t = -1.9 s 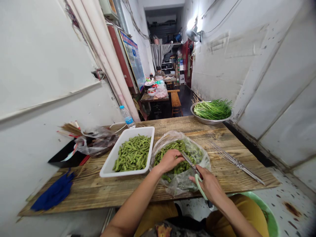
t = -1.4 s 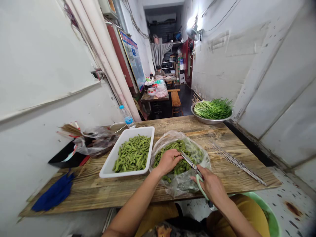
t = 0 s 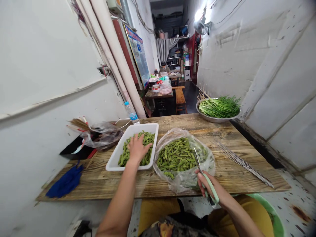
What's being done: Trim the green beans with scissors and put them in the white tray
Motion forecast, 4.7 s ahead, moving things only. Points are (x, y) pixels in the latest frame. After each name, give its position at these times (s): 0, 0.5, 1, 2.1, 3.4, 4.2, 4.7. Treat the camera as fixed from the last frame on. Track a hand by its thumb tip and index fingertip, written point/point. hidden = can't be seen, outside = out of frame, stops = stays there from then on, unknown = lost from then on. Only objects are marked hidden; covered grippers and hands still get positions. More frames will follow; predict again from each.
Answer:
green-handled scissors: (201, 173) (204, 175) (199, 173) (199, 174) (197, 177) stops
green bean pods: hidden (183, 151) (184, 156) (170, 155) (180, 159) (180, 164) (174, 156)
left hand: (151, 141)/(148, 135) (187, 153)/(188, 153) (189, 158)/(188, 159) (171, 152)/(168, 154) (185, 160)/(185, 159) (185, 166)/(182, 166) (178, 153)/(175, 152)
right hand: (198, 173)/(195, 174) (199, 176)/(197, 177) (192, 176)/(193, 178) (194, 175)/(193, 178) (193, 183)/(192, 177) (196, 183)/(194, 186) (192, 179)/(189, 180)

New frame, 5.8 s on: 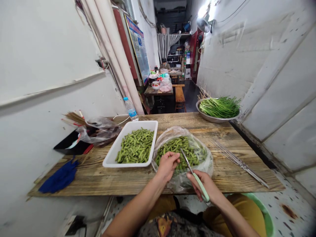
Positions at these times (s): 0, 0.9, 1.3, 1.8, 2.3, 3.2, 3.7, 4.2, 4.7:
green-handled scissors: hidden (200, 181) (198, 180) (195, 176) (196, 172) (198, 175) (199, 176) (196, 173) (196, 172)
left hand: (179, 154)/(175, 157) (180, 157)/(180, 154) (180, 154)/(181, 155) (181, 157)/(180, 161) (182, 154)/(181, 158) (184, 155)/(183, 155) (179, 155)/(178, 157) (183, 159)/(180, 162) (181, 149)/(181, 149)

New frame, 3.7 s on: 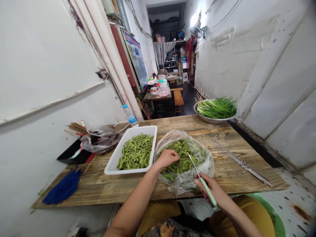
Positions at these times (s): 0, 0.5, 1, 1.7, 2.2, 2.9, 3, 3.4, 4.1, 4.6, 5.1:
green-handled scissors: (199, 178) (195, 175) (196, 174) (194, 177) (201, 176) (205, 176) (205, 175) (207, 172) (200, 175) (198, 175) (200, 171)
green bean pods: (178, 157) (179, 161) (176, 153) (179, 162) (144, 141) hidden hidden hidden hidden hidden hidden
green bean pods: hidden hidden hidden hidden hidden (184, 151) (183, 154) (184, 155) (186, 159) (180, 160) (180, 154)
left hand: (178, 158)/(178, 160) (182, 162)/(180, 165) (179, 152)/(180, 152) (183, 160)/(183, 166) (150, 143)/(150, 140) (187, 153)/(188, 154) (186, 155)/(187, 154) (187, 156)/(188, 152) (189, 161)/(189, 165) (185, 164)/(188, 164) (181, 155)/(180, 154)
right hand: (195, 179)/(194, 180) (190, 176)/(190, 179) (191, 176)/(190, 175) (190, 181)/(189, 174) (196, 181)/(195, 176) (201, 180)/(199, 174) unknown

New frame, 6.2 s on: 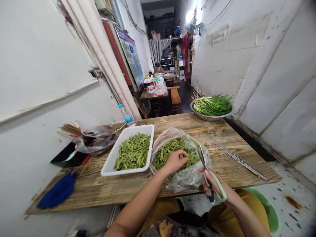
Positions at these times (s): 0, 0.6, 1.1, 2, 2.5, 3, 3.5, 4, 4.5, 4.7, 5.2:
green-handled scissors: (206, 170) (200, 172) (194, 171) (193, 172) (200, 172) (198, 175) (193, 175) (195, 172) (199, 173) (199, 175) (195, 174)
green bean pods: hidden hidden hidden hidden hidden (179, 158) (178, 159) (173, 154) (180, 157) stops
left hand: (186, 159)/(187, 158) (186, 155)/(186, 158) (186, 157)/(185, 161) (182, 153)/(179, 156) (154, 147)/(154, 145) (182, 160)/(182, 159) (185, 162)/(182, 162) (175, 154)/(176, 152) (183, 160)/(184, 160) (185, 159)/(186, 160) (186, 160)/(185, 162)
right hand: (204, 171)/(200, 172) (195, 173)/(194, 175) (188, 173)/(188, 176) (187, 174)/(187, 177) (197, 172)/(193, 173) (193, 177)/(191, 178) (189, 180)/(191, 181) (192, 173)/(189, 174) (195, 175)/(193, 176) (194, 177)/(193, 177) (190, 180)/(190, 177)

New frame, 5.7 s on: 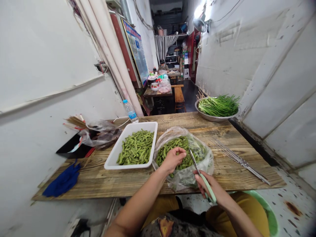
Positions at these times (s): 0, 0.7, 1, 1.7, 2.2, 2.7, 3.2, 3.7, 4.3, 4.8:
left hand: (188, 154)/(185, 153) (186, 154)/(183, 156) (180, 151)/(179, 151) (186, 151)/(187, 152) (182, 154)/(183, 155) (183, 152)/(183, 154) (184, 153)/(182, 156) (183, 153)/(180, 156) (184, 153)/(184, 153) (189, 156)/(184, 157)

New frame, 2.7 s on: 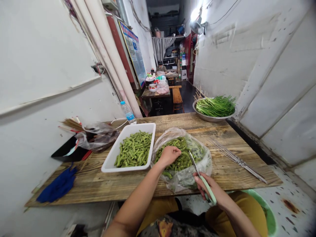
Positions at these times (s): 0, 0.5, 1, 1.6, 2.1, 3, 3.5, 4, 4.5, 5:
green-handled scissors: (199, 175) (197, 173) (197, 172) (194, 172) (193, 171) (198, 176) (195, 168) (194, 167) (195, 169) (199, 170)
left hand: (181, 153)/(182, 154) (182, 154)/(180, 157) (181, 153)/(179, 157) (182, 154)/(182, 153) (187, 157)/(182, 158) (179, 142)/(179, 141) (185, 152)/(184, 153) (180, 149)/(177, 151) (184, 151)/(178, 153) (157, 141)/(158, 135)
right hand: (195, 176)/(194, 177) (193, 170)/(192, 177) (192, 173)/(192, 175) (190, 175)/(188, 174) (187, 174)/(187, 175) (194, 178)/(190, 178) (190, 169)/(188, 171) (189, 167)/(190, 172) (190, 169)/(190, 176) (193, 174)/(192, 174)

